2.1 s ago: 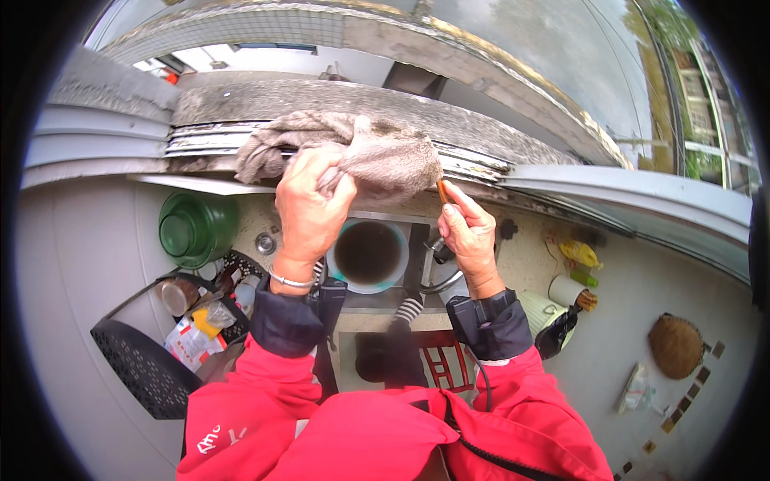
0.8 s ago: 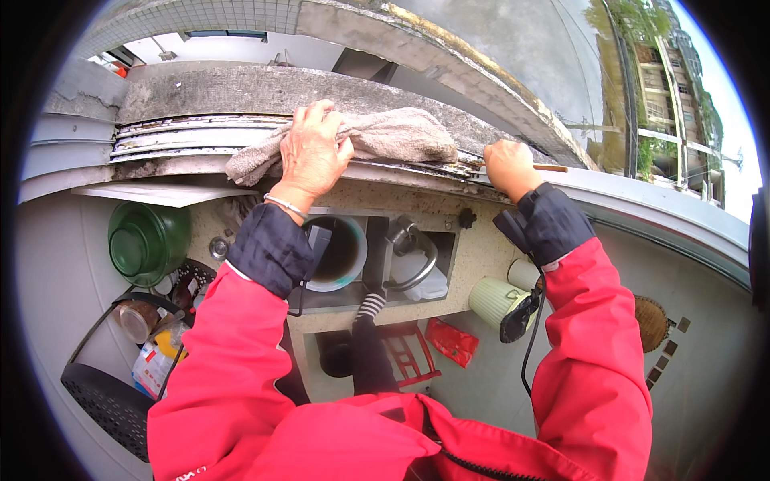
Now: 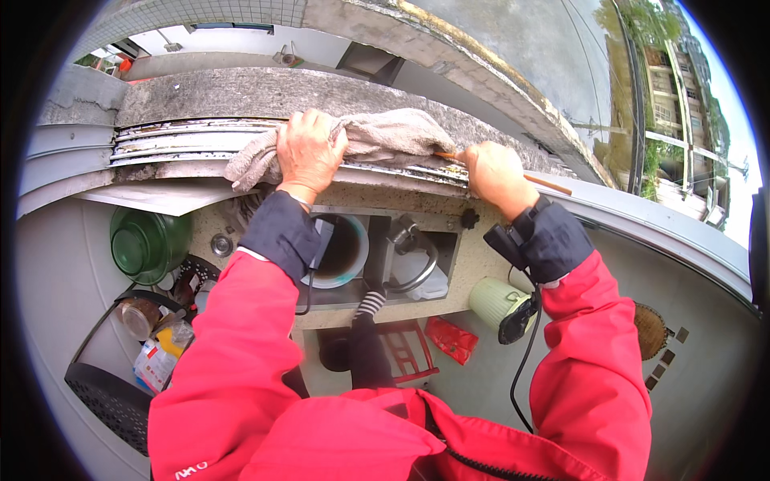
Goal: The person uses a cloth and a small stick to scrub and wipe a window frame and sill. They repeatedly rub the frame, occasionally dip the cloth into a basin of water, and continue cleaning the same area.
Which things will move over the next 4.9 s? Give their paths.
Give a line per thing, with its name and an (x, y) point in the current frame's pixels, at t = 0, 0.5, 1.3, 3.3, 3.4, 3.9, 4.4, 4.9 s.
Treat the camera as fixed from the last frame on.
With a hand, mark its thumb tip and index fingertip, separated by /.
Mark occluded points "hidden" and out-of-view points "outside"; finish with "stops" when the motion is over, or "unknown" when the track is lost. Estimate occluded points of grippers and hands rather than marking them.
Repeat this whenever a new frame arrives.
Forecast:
beige cloth: (361, 136) (366, 138) (366, 136) (395, 185) (396, 183) (415, 157) (395, 148) (419, 152)
thin wooden stick: (503, 172) (517, 188) (490, 177) (421, 232) (428, 230) (480, 214) (494, 224) (435, 168)
left hand: (342, 133)/(331, 127) (349, 135)/(337, 122) (346, 129)/(329, 122) (337, 177)/(344, 196) (338, 175)/(338, 206) (400, 145)/(397, 127) (372, 173)/(363, 143) (393, 170)/(403, 132)
right hand: (472, 167)/(471, 167) (484, 179)/(487, 182) (463, 164)/(462, 165) (411, 242)/(413, 218) (420, 239)/(425, 215) (482, 218)/(477, 203) (480, 204)/(471, 194) (435, 169)/(435, 152)

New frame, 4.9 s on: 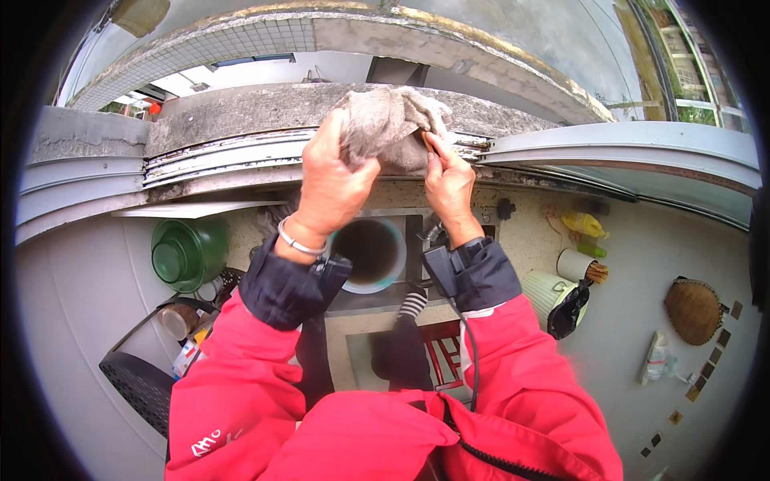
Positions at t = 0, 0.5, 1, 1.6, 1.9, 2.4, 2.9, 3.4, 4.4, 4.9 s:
beige cloth: (385, 129) (382, 105) (342, 143) (354, 153) (348, 150) (331, 144) (344, 147) (354, 155) stops
thin wooden stick: (431, 149) (527, 158) (490, 167) (511, 159) (485, 157) (418, 167) (495, 160) (522, 156) (525, 138) (509, 137)
left hand: (365, 151)/(364, 113) (325, 121)/(297, 78) (309, 124)/(305, 102) (302, 133)/(285, 119) (304, 126)/(287, 119) (300, 128)/(278, 125) (302, 123)/(285, 122) stops
right hand: (431, 151)/(428, 134) (525, 166)/(524, 144) (461, 154)/(451, 149) (486, 155)/(486, 154) (444, 152)/(438, 148) (371, 155)/(361, 151) (461, 154)/(450, 149) (486, 152)/(488, 152) (498, 143)/(499, 143) (469, 137)/(464, 137)

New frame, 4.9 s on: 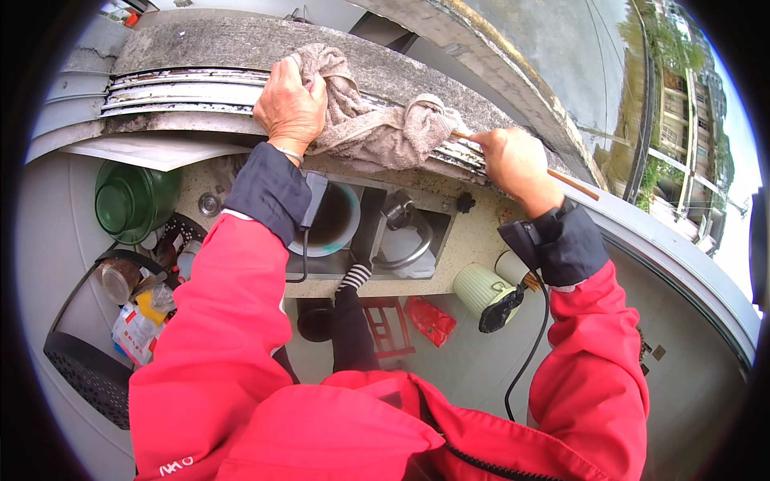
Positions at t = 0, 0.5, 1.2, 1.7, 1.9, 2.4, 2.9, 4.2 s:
thin wooden stick: (526, 164) (532, 168) (536, 173) (540, 178) (540, 170) (529, 171) (504, 182) (505, 184)
right hand: (488, 149)/(481, 145) (498, 163)/(498, 165) (500, 168)/(500, 168) (505, 170)/(506, 170) (505, 170)/(503, 169) (495, 169)/(493, 168) (464, 164)/(457, 159) (462, 174)/(454, 166)

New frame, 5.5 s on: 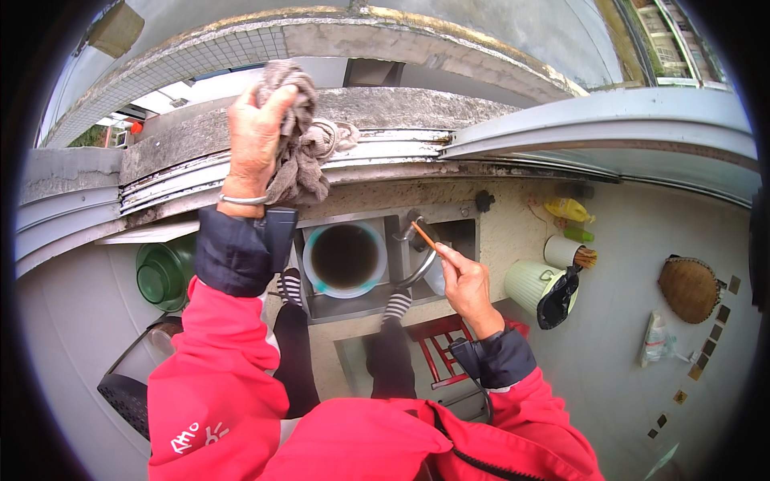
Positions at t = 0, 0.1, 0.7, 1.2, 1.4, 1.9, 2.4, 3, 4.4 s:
beige cloth: (301, 138) (315, 131) (309, 142) (303, 143) stops
thin wooden stick: (438, 249) (443, 248) (437, 228) (503, 126) (495, 129) (493, 129) (491, 122) (501, 126) (500, 122)
left hand: (289, 86)/(288, 74) (319, 91)/(318, 78) (322, 153)/(314, 127) (329, 156)/(314, 129) (332, 157)/(315, 128) stops
right hand: (446, 261)/(439, 245) (449, 261)/(444, 245) (443, 238)/(435, 221) (468, 125)/(473, 129) (465, 138)/(468, 139) (461, 139)/(465, 141) (463, 135)/(468, 136) stops

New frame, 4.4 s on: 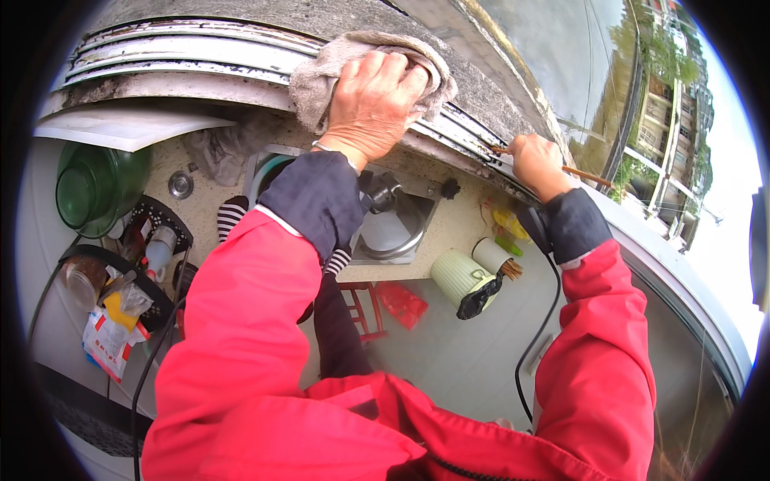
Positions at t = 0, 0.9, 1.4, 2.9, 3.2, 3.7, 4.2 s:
beige cloth: (375, 75) (375, 76) (375, 76) (385, 78) (385, 82) (377, 83) (346, 69)
thin wooden stick: (551, 165) (540, 158) (550, 176) (501, 198) (488, 201) (442, 233) (400, 271)
left hand: (413, 108)/(426, 71) (408, 110)/(419, 74) (402, 110)/(415, 74) (391, 90)/(390, 56) (376, 72)/(370, 47) (364, 59)/(347, 42) (332, 44)/(308, 14)
right hand: (519, 154)/(517, 154) (507, 145)/(495, 143) (514, 165)/(515, 168) (501, 200)/(498, 183) (489, 207)/(491, 188) (441, 241)/(445, 222) (400, 279)/(403, 264)

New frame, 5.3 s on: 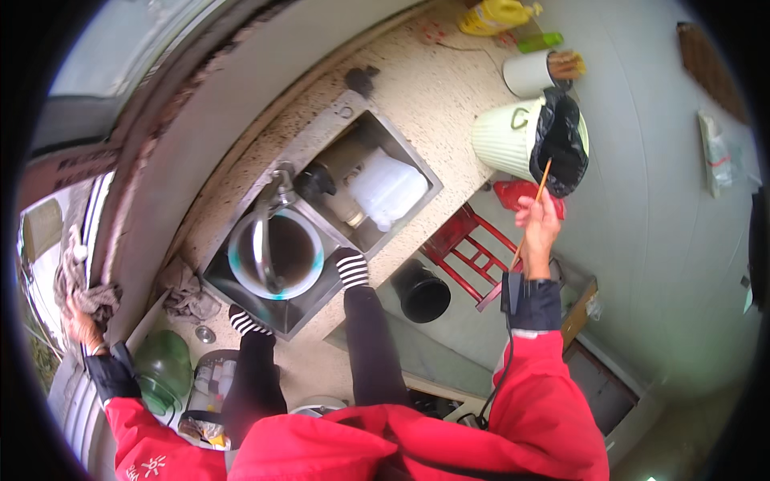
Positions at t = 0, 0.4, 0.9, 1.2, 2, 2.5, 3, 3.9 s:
beige cloth: (84, 289) (104, 261) (87, 263) stops
thin wooden stick: (533, 210) (229, 275) hidden (108, 69) (113, 65) (90, 90) (94, 81) (99, 182)
left hand: (75, 305)/(70, 292) (85, 274)/(79, 269) (86, 269)/(82, 278) (86, 271)/(81, 280) stops
right hand: (532, 200)/(539, 186) (248, 292)/(227, 268) (68, 147)/(79, 137) (115, 106)/(125, 94) (123, 105)/(132, 94) (108, 136)/(116, 126) (110, 125)/(119, 117) (106, 210)/(112, 204)

